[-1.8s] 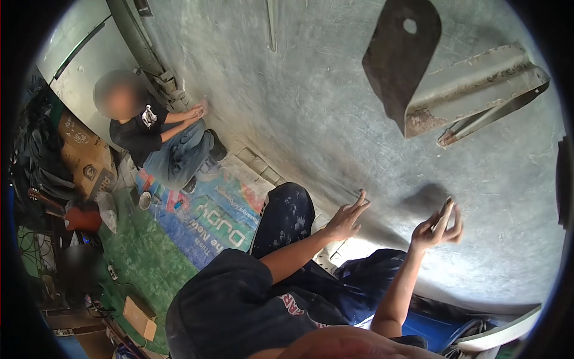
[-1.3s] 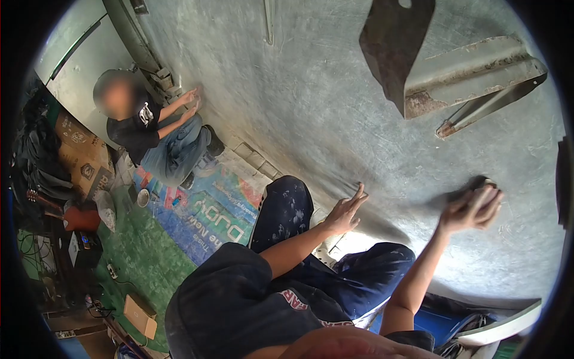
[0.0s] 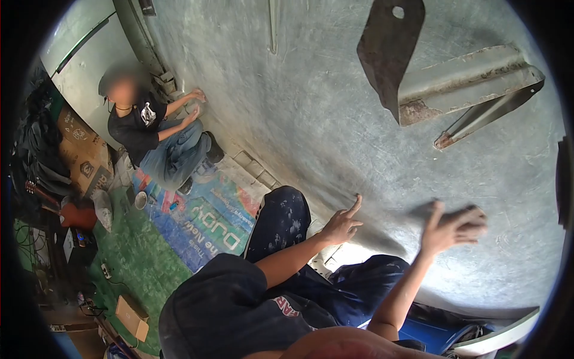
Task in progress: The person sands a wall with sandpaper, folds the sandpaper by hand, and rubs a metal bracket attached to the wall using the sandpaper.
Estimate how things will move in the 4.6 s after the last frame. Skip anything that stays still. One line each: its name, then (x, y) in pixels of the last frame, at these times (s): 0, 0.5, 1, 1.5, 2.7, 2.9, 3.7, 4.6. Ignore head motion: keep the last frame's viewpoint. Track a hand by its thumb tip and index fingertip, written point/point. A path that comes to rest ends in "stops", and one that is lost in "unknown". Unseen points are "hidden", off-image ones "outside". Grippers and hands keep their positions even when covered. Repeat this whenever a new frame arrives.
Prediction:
reddish-brown piece of sandpaper: (469, 218) (455, 226) (463, 247) (452, 236) (357, 237) (355, 236) (398, 177) (425, 176)
left hand: (355, 229)/(362, 219) (354, 229)/(359, 224) (353, 230)/(360, 224) (353, 231)/(360, 225) (362, 224)/(354, 224) (364, 227)/(364, 220) (412, 203)/(413, 169) (431, 215)/(444, 188)
right hand: (429, 201)/(473, 200) (425, 207)/(469, 220) (446, 223)/(479, 245) (434, 220)/(465, 232) (369, 221)/(366, 221) (367, 221)/(365, 219) (357, 224)/(361, 220) (353, 230)/(355, 227)

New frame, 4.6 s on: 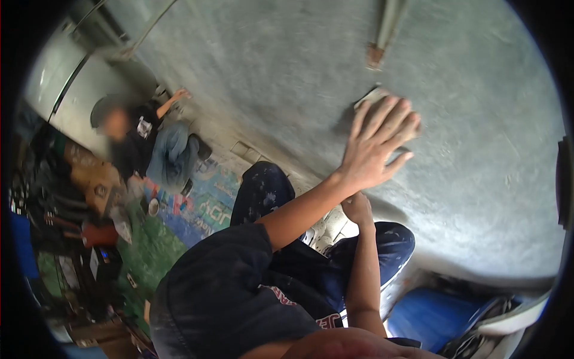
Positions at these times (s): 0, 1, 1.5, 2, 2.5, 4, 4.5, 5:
reddish-brown piece of sandpaper: (385, 109) (371, 120) (385, 125) (401, 110) (402, 86) (342, 180) (341, 184) (345, 189)
left hand: (409, 156)/(412, 116) (398, 164)/(391, 118) (406, 174)/(407, 127) (419, 158)/(435, 119) (422, 129)/(435, 95) (337, 184)/(337, 187) (341, 195)/(342, 191) (344, 196)/(344, 190)
right hand: (339, 194)/(343, 192) (338, 200)/(342, 190) (335, 203)/(340, 187) (337, 203)/(340, 192) (335, 203)/(339, 196) (353, 191)/(345, 182) (354, 180)/(350, 175) (355, 181)/(349, 177)

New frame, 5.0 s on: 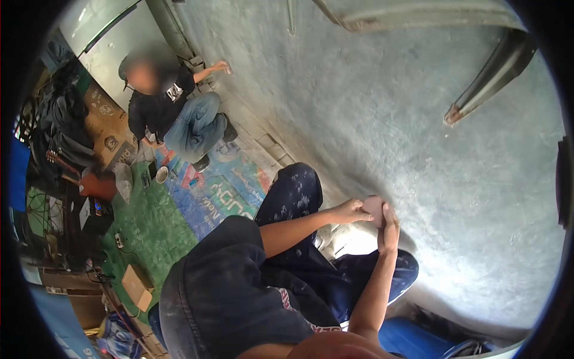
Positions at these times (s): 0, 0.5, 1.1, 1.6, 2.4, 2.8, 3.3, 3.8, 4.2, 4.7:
reddish-brown piece of sandpaper: (374, 210) (520, 253) (550, 247) hidden hidden (555, 129) (455, 165) (343, 232) (357, 220) (501, 240)
left hand: (372, 216)/(371, 211) (431, 107)/(400, 60) (471, 106)/(457, 47) outside outside outside (488, 2)/(480, 1) unknown
right hand: (386, 206)/(380, 201) (515, 242)/(532, 239) (519, 211)/(549, 208) unknown

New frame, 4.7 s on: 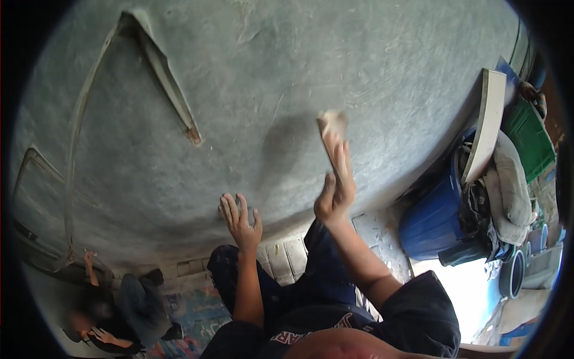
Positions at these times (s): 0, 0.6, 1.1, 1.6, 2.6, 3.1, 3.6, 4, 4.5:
reddish-brown piece of sandpaper: (332, 127) (302, 117) (311, 103) (300, 112) (268, 235) (269, 235) (271, 240) (271, 236) (274, 228)
left hand: (254, 209)/(240, 193) (255, 215)/(242, 196) (250, 218)/(243, 197) (251, 217)/(242, 197) (261, 232)/(263, 230) stops
right hand: (330, 168)/(335, 140) (246, 152)/(279, 116) (260, 135)/(297, 100) (263, 138)/(274, 111) (272, 228)/(266, 221) (272, 224)/(268, 216) (271, 227)/(265, 221) (274, 222)/(268, 217) (280, 215)/(276, 208)

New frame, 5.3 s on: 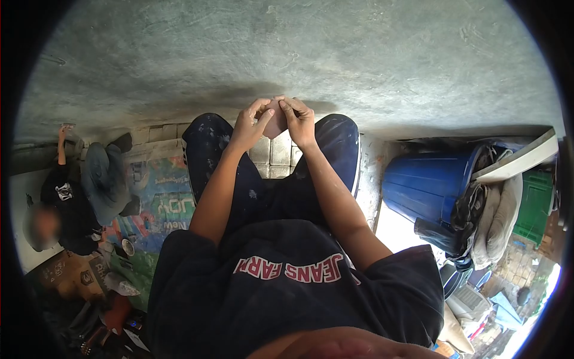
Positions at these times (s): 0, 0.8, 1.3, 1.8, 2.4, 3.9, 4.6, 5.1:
reddish-brown piece of sandpaper: (274, 119) (274, 120) (290, 114) (312, 104) (331, 81) (331, 82) (330, 83) (325, 82)
left hand: (272, 109)/(273, 104) (272, 106)/(276, 96) (265, 105)/(242, 82) (267, 108)/(233, 79) (264, 104)/(222, 80) (267, 106)/(226, 82) (267, 108)/(229, 83) (270, 113)/(233, 86)
right hand: (282, 103)/(277, 98) (281, 102)/(272, 95) (296, 99)/(295, 95) (306, 102)/(307, 95) (321, 75)/(322, 72) (320, 73)/(319, 69) (320, 77)/(320, 73) (313, 75)/(314, 71)

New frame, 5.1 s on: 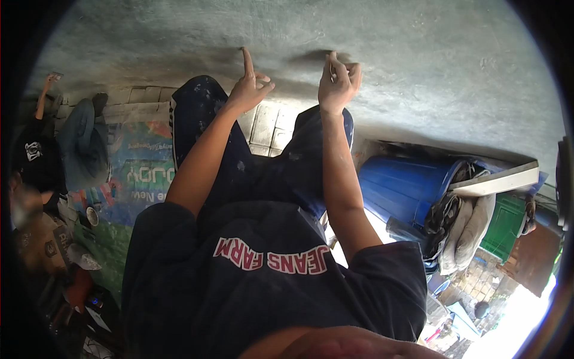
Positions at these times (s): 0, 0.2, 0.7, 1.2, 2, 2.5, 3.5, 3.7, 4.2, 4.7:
reddish-brown piece of sandpaper: (339, 68) (340, 68) (310, 88) (290, 93) (287, 92) (278, 95) (274, 91) (280, 95) (277, 98) (278, 100)
left hand: (272, 87)/(241, 52) (272, 85)/(241, 51) (271, 85)/(257, 58) (278, 82)/(279, 81) (276, 84)/(270, 84) (271, 74)/(264, 75) (266, 79)/(264, 74) (268, 79)/(267, 69) (272, 83)/(275, 79) (273, 83)/(276, 77)
right hand: (328, 59)/(331, 55) (329, 58)/(330, 55) (296, 80)/(298, 76) (283, 83)/(278, 86) (282, 82)/(282, 86) (285, 80)/(283, 87) (288, 80)/(290, 74) (283, 84)/(286, 76) (277, 87)/(282, 78) (284, 81)/(282, 77)

